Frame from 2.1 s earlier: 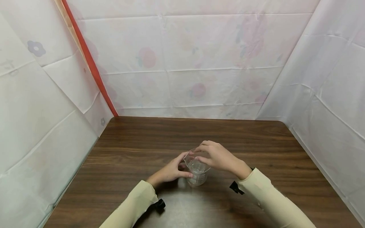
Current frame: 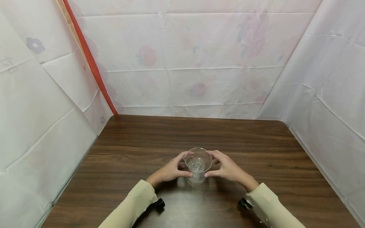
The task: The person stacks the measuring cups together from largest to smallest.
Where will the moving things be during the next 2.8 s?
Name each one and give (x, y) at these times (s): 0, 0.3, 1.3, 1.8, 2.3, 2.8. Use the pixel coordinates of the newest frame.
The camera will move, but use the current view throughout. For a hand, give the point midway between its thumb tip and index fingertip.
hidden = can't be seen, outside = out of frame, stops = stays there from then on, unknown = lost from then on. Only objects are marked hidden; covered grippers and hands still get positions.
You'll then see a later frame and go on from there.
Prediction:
large clear measuring beaker with nested cups: (197, 167) (197, 167) (198, 164) (199, 156) (199, 152) (198, 153)
small clear measuring cup: (197, 167) (197, 167) (197, 164) (198, 157) (198, 153) (198, 153)
left hand: (188, 163) (188, 164) (190, 161) (190, 154) (190, 150) (190, 150)
right hand: (200, 164) (198, 166) (198, 162) (199, 155) (198, 151) (198, 152)

